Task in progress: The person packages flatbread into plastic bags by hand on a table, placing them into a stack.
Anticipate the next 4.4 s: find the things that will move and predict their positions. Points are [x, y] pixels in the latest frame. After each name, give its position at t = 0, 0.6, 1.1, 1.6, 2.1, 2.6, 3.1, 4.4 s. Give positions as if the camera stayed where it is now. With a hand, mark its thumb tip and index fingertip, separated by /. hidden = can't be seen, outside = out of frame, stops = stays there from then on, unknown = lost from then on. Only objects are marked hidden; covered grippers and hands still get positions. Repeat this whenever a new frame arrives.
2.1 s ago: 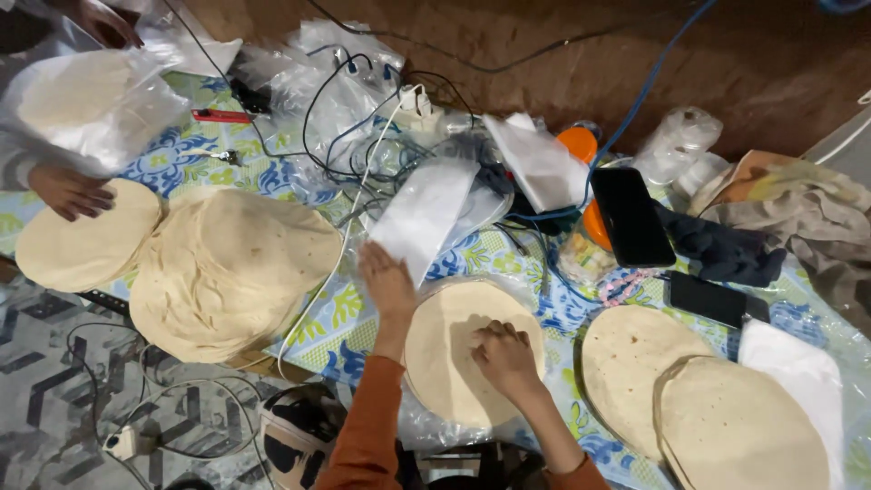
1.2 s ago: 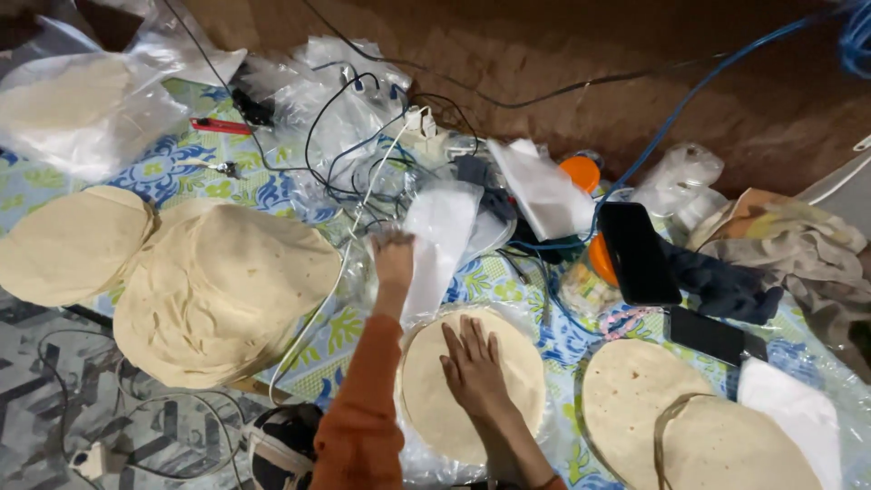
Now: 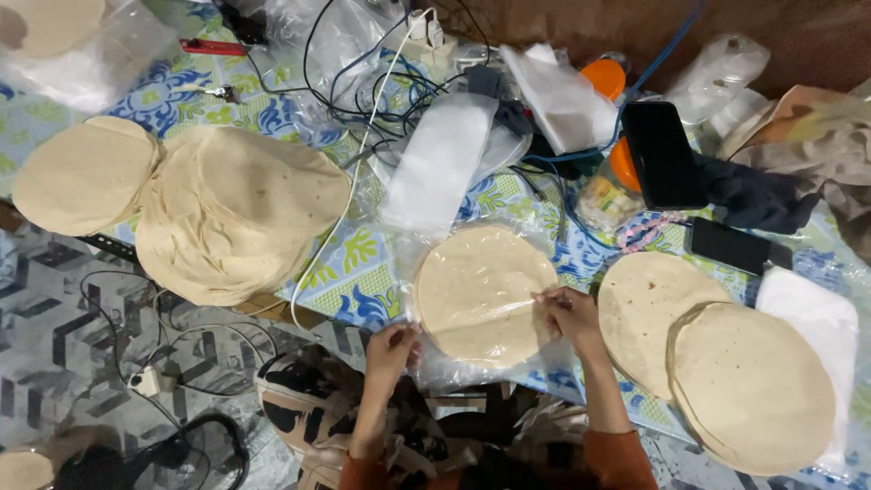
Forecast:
translucent plastic sheet: hidden hidden hidden [439, 158] [436, 166] [493, 163] [490, 260] [474, 319]
folded pile of white plastic sheets: [438, 163] [438, 163] [438, 163] [438, 163] [438, 163] [414, 160] [414, 169] [414, 169]
left hand: [415, 332]/[419, 332] [436, 341]/[423, 296] [427, 340]/[422, 320] [422, 331]/[423, 320] [433, 251]/[424, 235] [452, 219]/[432, 192] [426, 283]/[437, 273] [424, 331]/[403, 321]
right hand: [542, 300]/[542, 301] [461, 253]/[456, 252] [408, 249]/[400, 209] [428, 216]/[425, 217] [452, 197]/[463, 183] [572, 168]/[571, 168] [568, 295]/[567, 295] [537, 318]/[527, 283]

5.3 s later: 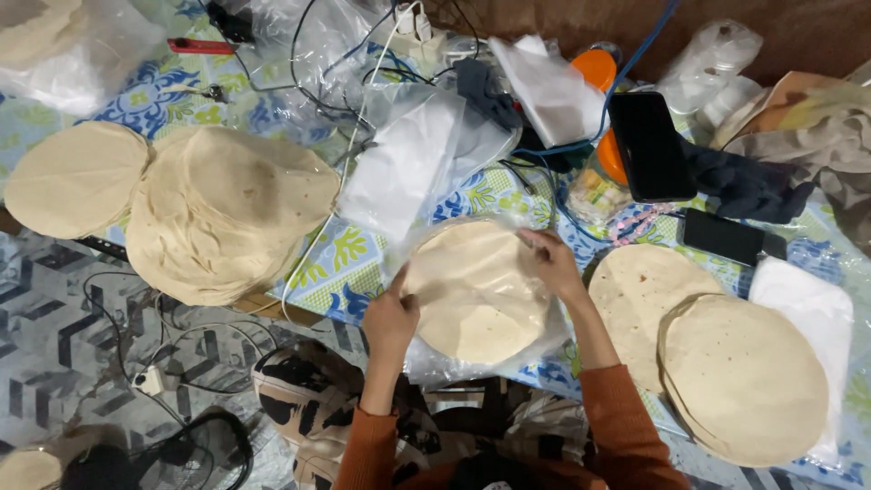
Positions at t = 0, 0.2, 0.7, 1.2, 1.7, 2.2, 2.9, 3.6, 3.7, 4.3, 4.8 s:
round flatbread: [744, 380] [744, 380] [744, 380] [744, 380] [744, 380] [744, 380] [744, 380] [787, 357] [791, 353] [574, 248] [494, 284]
left hand: [411, 298]/[403, 263] [413, 307]/[396, 267] [415, 322]/[402, 287] [434, 318]/[431, 289] [495, 342]/[450, 267] [476, 290]/[448, 264] [490, 306]/[443, 256] [501, 305]/[454, 254] [499, 305]/[454, 253] [493, 308]/[448, 259] [438, 288]/[435, 261]
right hand: [530, 255]/[520, 234] [527, 257]/[524, 217] [544, 303]/[555, 269] [549, 290]/[534, 265] [550, 330]/[540, 285] [474, 284]/[469, 254] [652, 324]/[676, 298] [704, 323]/[720, 304] [727, 321]/[749, 303] [673, 279]/[651, 257] [558, 287]/[543, 281]

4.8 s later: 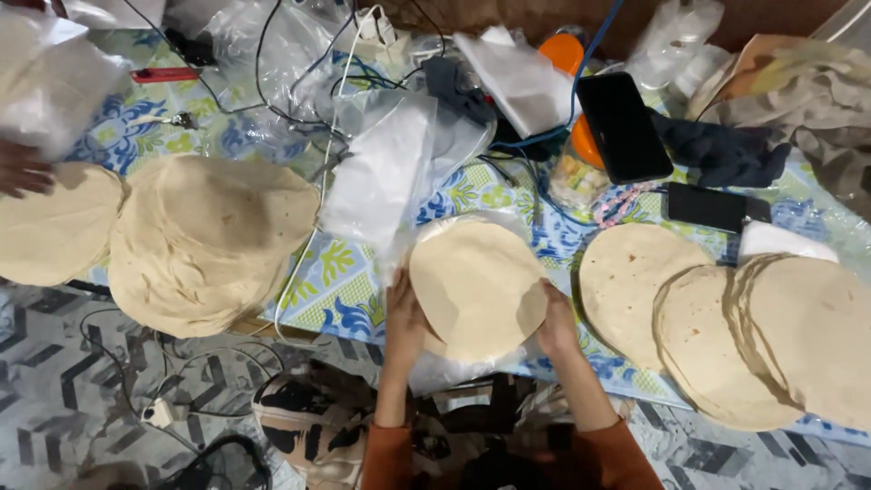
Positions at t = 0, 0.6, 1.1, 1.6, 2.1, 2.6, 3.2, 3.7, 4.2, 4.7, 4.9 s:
translucent plastic sheet: hidden hidden hidden [382, 168] [435, 286] [474, 324] [465, 295] [460, 296] stops
left hand: [422, 296]/[418, 269] [419, 294]/[402, 279] [408, 293]/[405, 281] [381, 225]/[381, 223] [495, 334]/[474, 313] [413, 274]/[414, 273] [395, 261]/[361, 260] [403, 286]/[363, 269] [387, 280]/[358, 266] [394, 315]/[339, 291] [394, 315]/[347, 287]
right hand: [545, 283]/[530, 278] [514, 286]/[534, 256] [510, 300]/[497, 267] [512, 298]/[498, 266] [490, 318]/[483, 298] [528, 226]/[523, 228] [520, 252]/[521, 222] [523, 256]/[514, 239] [511, 254]/[505, 231] [528, 295]/[528, 254] [529, 294]/[532, 259]

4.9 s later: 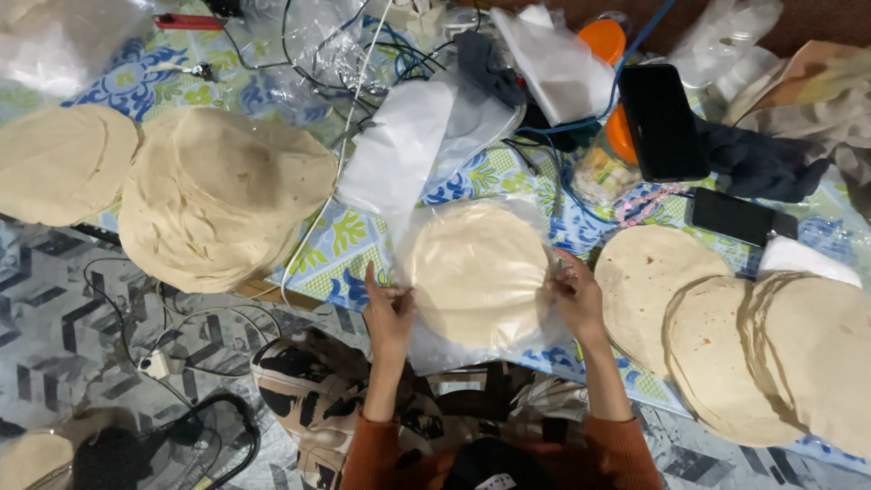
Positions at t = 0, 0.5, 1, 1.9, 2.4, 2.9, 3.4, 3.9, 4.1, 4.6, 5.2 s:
round flatbread with small specks: [825, 361] [825, 361] [825, 361] [825, 361] [854, 361] [841, 358] [476, 269] stops
translucent plastic sheet: hidden hidden hidden hidden hidden hidden hidden hidden hidden [401, 150] [421, 155]
left hand: [412, 293]/[367, 261] [430, 283]/[441, 268] [476, 261]/[446, 227] [480, 262]/[452, 229] [478, 261]/[451, 228] [485, 267]/[457, 226] [426, 267]/[419, 270] [426, 276]/[406, 287] [417, 258]/[396, 259] [391, 204]/[391, 193] [452, 228]/[457, 210]
right hand: [549, 285]/[557, 250] [529, 274]/[528, 240] [547, 245]/[561, 217] [800, 353]/[811, 337] [793, 337]/[817, 330] [830, 342]/[811, 348] [529, 257]/[545, 232] [549, 261]/[557, 248] [536, 256]/[542, 224] [463, 290]/[476, 248] [454, 185]/[462, 174]

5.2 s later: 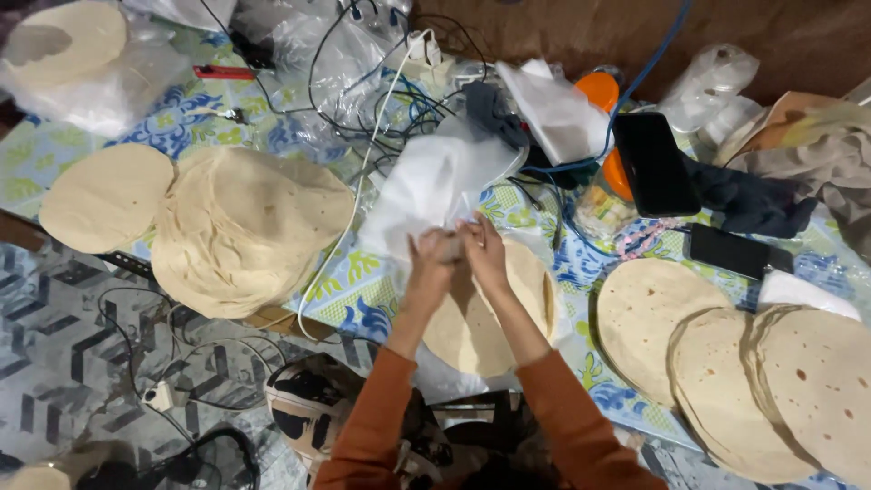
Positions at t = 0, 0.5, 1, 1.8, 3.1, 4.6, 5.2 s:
translucent plastic sheet: [429, 197] [427, 201] [451, 205] [449, 405] [479, 312] [473, 307] [473, 307]
folded pile of white plastic sheets: [419, 197] [416, 201] [420, 199] [404, 191] [397, 181] stops
left hand: [458, 266]/[462, 249] [447, 238]/[442, 234] [403, 222]/[403, 220] [405, 208]/[367, 170] [406, 242]/[383, 222] [395, 285]/[394, 290] [508, 334]/[483, 284]
right hand: [459, 225]/[467, 215] [446, 215]/[459, 230] [488, 197]/[486, 220] [480, 413]/[472, 420] [554, 310]/[569, 268] [543, 311]/[547, 281] [545, 320]/[548, 276]

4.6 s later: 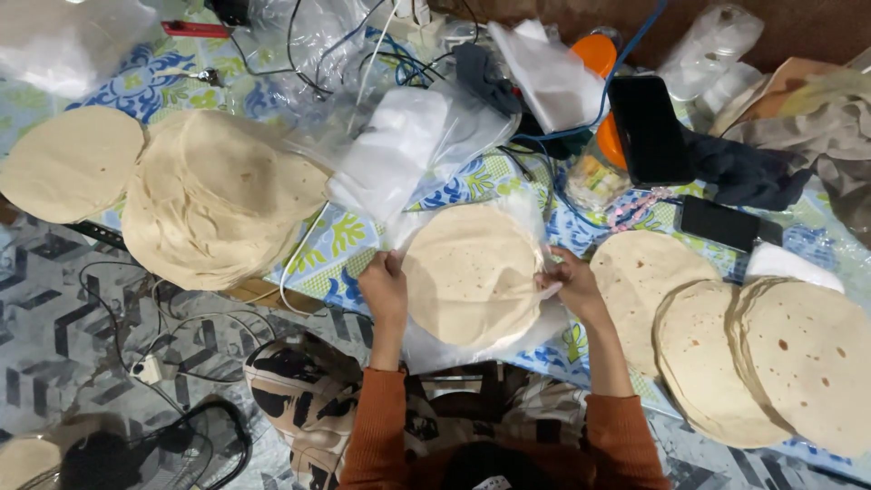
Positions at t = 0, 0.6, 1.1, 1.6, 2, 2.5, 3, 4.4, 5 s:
round flatbread with brown spots: [817, 365] [817, 365] [817, 365] [817, 365] [817, 365] [854, 349] [465, 270] [484, 280] [484, 280]
translucent plastic sheet: hidden hidden hidden hidden hidden hidden hidden [400, 154] [508, 234]
left hand: [393, 253]/[392, 258] [506, 301]/[481, 251] [514, 335]/[482, 257] [508, 302]/[475, 250] [511, 301]/[478, 249] [515, 305]/[478, 247] [489, 293]/[453, 246] [380, 177]/[380, 174] [434, 258]/[432, 268]
right hand: [541, 279]/[546, 249] [543, 288]/[547, 244] [503, 279]/[506, 245] [691, 299]/[739, 282] [764, 337]/[795, 315] outside/[868, 343] [517, 260]/[517, 253] [518, 277]/[509, 253] [646, 247]/[569, 230]

